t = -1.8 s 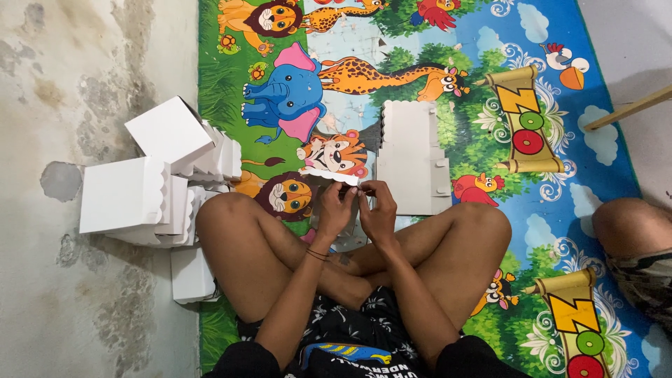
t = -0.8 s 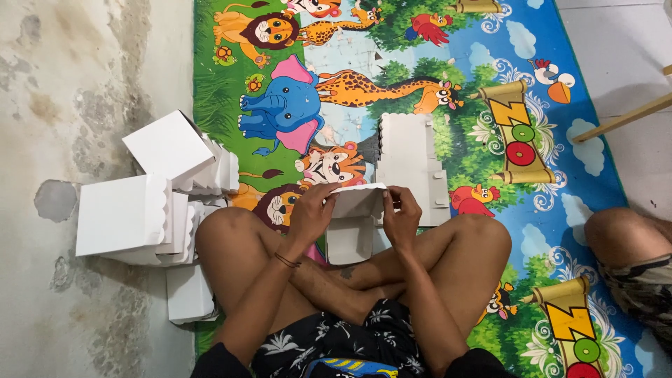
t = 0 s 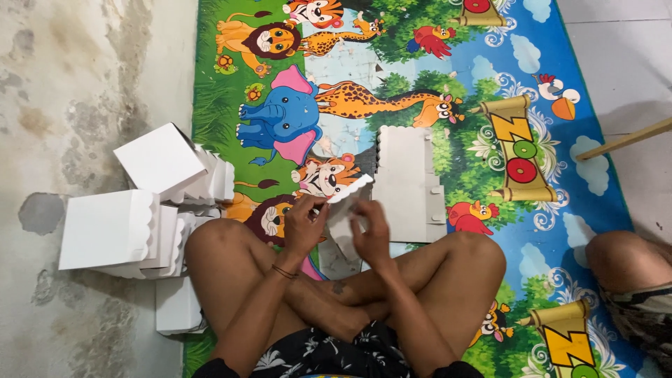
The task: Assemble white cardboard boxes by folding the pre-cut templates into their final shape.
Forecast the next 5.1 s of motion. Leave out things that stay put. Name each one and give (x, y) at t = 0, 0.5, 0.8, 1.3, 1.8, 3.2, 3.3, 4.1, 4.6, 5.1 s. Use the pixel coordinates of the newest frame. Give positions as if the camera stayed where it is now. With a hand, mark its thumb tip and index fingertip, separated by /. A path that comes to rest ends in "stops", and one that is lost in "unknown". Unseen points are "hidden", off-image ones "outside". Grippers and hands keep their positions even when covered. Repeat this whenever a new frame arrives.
white cardboard box with scalloped lid: (344, 215) (347, 221) (342, 222) (342, 227) (341, 233) (342, 251) (344, 257) (356, 275) (359, 287) (360, 288)
left hand: (328, 205)/(328, 202) (342, 212)/(341, 211) (337, 209)/(337, 208) (342, 214)/(338, 213) (338, 216)/(335, 215) (328, 256)/(326, 253) (330, 262)/(328, 259) (330, 282)/(330, 280) (317, 283)/(316, 262) (312, 273)/(315, 256)
right hand: (351, 214)/(353, 202) (351, 211)/(350, 207) (347, 211)/(359, 204) (343, 211)/(348, 209) (343, 215)/(344, 211) (335, 251)/(335, 243) (338, 253)/(338, 246) (333, 271)/(336, 267) (321, 272)/(316, 273) (322, 267)/(322, 262)

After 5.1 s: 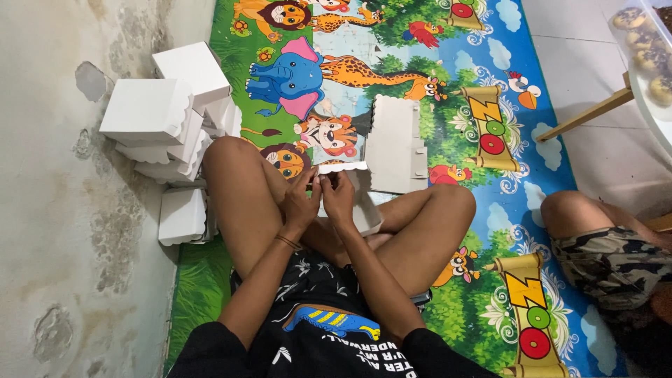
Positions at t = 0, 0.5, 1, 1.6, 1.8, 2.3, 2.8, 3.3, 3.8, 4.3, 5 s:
white cardboard box with scalloped lid: (355, 195) (336, 206) (331, 209) (329, 191) (332, 194) (290, 190) (185, 207) (181, 231) (192, 226) (178, 227) (178, 218)
left hand: (315, 177)/(318, 165) (307, 176)/(308, 168) (306, 173)/(312, 168) (298, 164)/(305, 161) (290, 158)/(315, 163) (272, 181)/(272, 171) (150, 213)/(144, 212) (156, 225)/(134, 218) (176, 217)/(171, 214) (206, 243)/(192, 213) (218, 227)/(205, 202)
right hand: (324, 175)/(323, 172) (359, 203)/(361, 185) (361, 203)/(360, 192) (361, 183)/(346, 171) (364, 186)/(347, 175) (373, 190)/(372, 165) (377, 203)/(376, 185) (384, 208)/(383, 193) (385, 211)/(382, 197) (378, 200)/(374, 188) (364, 192)/(374, 172)

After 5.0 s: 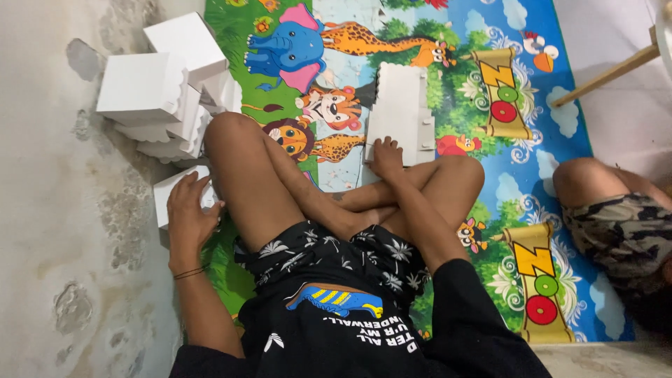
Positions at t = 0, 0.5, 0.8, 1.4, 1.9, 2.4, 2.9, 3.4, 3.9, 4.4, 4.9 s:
white pre-cut cardboard box template: (400, 116) (400, 116) (400, 116) (399, 114) (402, 96) (423, 82) (365, 152) (372, 148) (372, 143) (349, 134) (342, 131)
left hand: (223, 204)/(208, 180) (314, 175)/(311, 152) (351, 161)/(353, 149) (339, 169)/(340, 164) (340, 172)/(339, 165) (337, 153)/(335, 146) (342, 172)/(341, 166) (347, 172)/(341, 155) (342, 165)/(336, 151) (336, 159)/(329, 152) (336, 164)/(329, 158)
right hand: (369, 166)/(379, 144) (368, 162)/(377, 148) (370, 163)/(376, 148) (379, 144)/(379, 147) (407, 112)/(405, 115) (429, 96)/(423, 100) (340, 194)/(335, 189) (350, 183)/(347, 181) (354, 163)/(354, 158) (342, 166)/(339, 156) (344, 167)/(342, 158)

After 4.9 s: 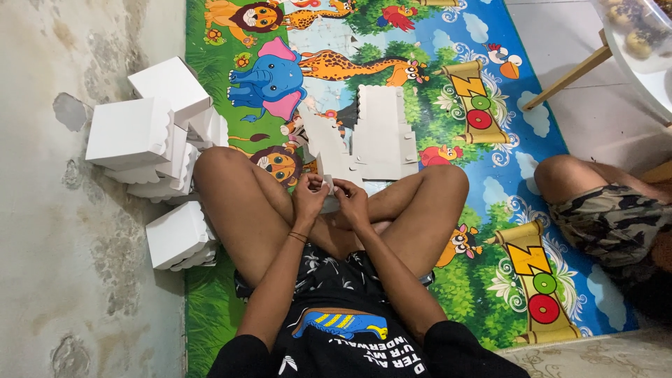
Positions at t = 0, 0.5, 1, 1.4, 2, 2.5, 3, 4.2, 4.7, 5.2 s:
white pre-cut cardboard box template: (330, 152) (328, 151) (328, 151) (328, 150) (332, 152) (330, 151) (336, 155) (363, 172) (368, 170) (329, 148)
left hand: (327, 185)/(320, 180) (328, 186)/(321, 180) (329, 187)/(321, 181) (330, 185)/(323, 181) (331, 186)/(326, 183) (332, 188)/(328, 186) (334, 183)/(317, 167) (325, 195)/(324, 177) (329, 199)/(326, 180) (312, 189)/(302, 174)
right hand: (335, 187)/(332, 179) (332, 187)/(330, 179) (334, 187)/(334, 178) (334, 185)/(335, 178) (335, 187)/(335, 181) (331, 190)/(333, 182) (329, 188)/(326, 180) (328, 198)/(322, 190) (332, 197)/(328, 191) (369, 182)/(381, 164)

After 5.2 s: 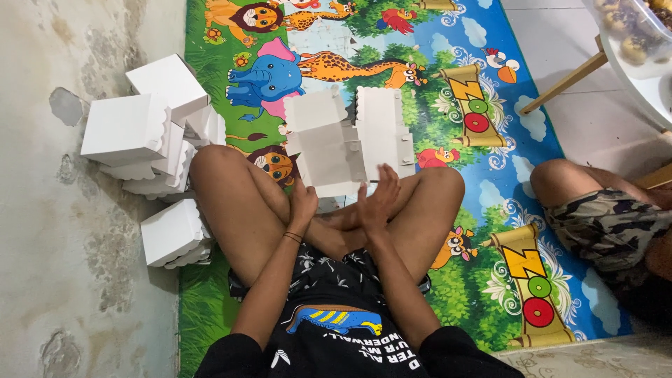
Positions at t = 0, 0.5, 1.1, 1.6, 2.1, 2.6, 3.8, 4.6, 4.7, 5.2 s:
white pre-cut cardboard box template: (327, 149) (325, 146) (345, 163) (337, 161) (332, 163) stops
left hand: (309, 190)/(299, 175) (308, 184)/(296, 160) (344, 196)/(343, 174) (335, 193)/(330, 182) (328, 190)/(330, 183) (327, 191)/(330, 183) (333, 197)/(335, 177) stops
right hand: (365, 183)/(378, 165) (360, 179)/(374, 165) (359, 181)/(360, 179) (352, 184)/(352, 177) (351, 188)/(351, 183) (343, 190)/(345, 181) stops

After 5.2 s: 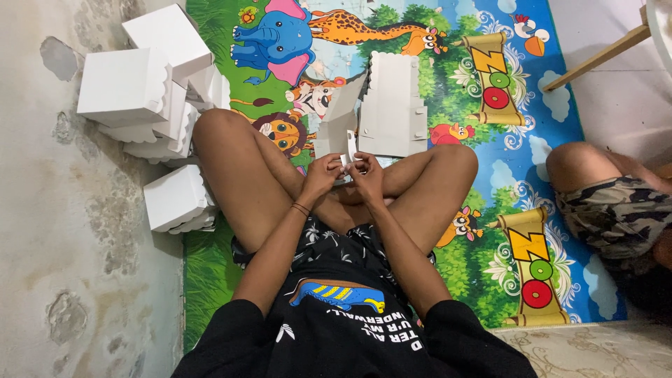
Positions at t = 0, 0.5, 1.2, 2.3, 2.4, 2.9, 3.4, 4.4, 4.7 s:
right hand: (347, 166)/(355, 155) (348, 166)/(356, 154) (348, 166)/(356, 153) (351, 164)/(348, 161) (350, 165)/(348, 160) (346, 169)/(344, 162) stops

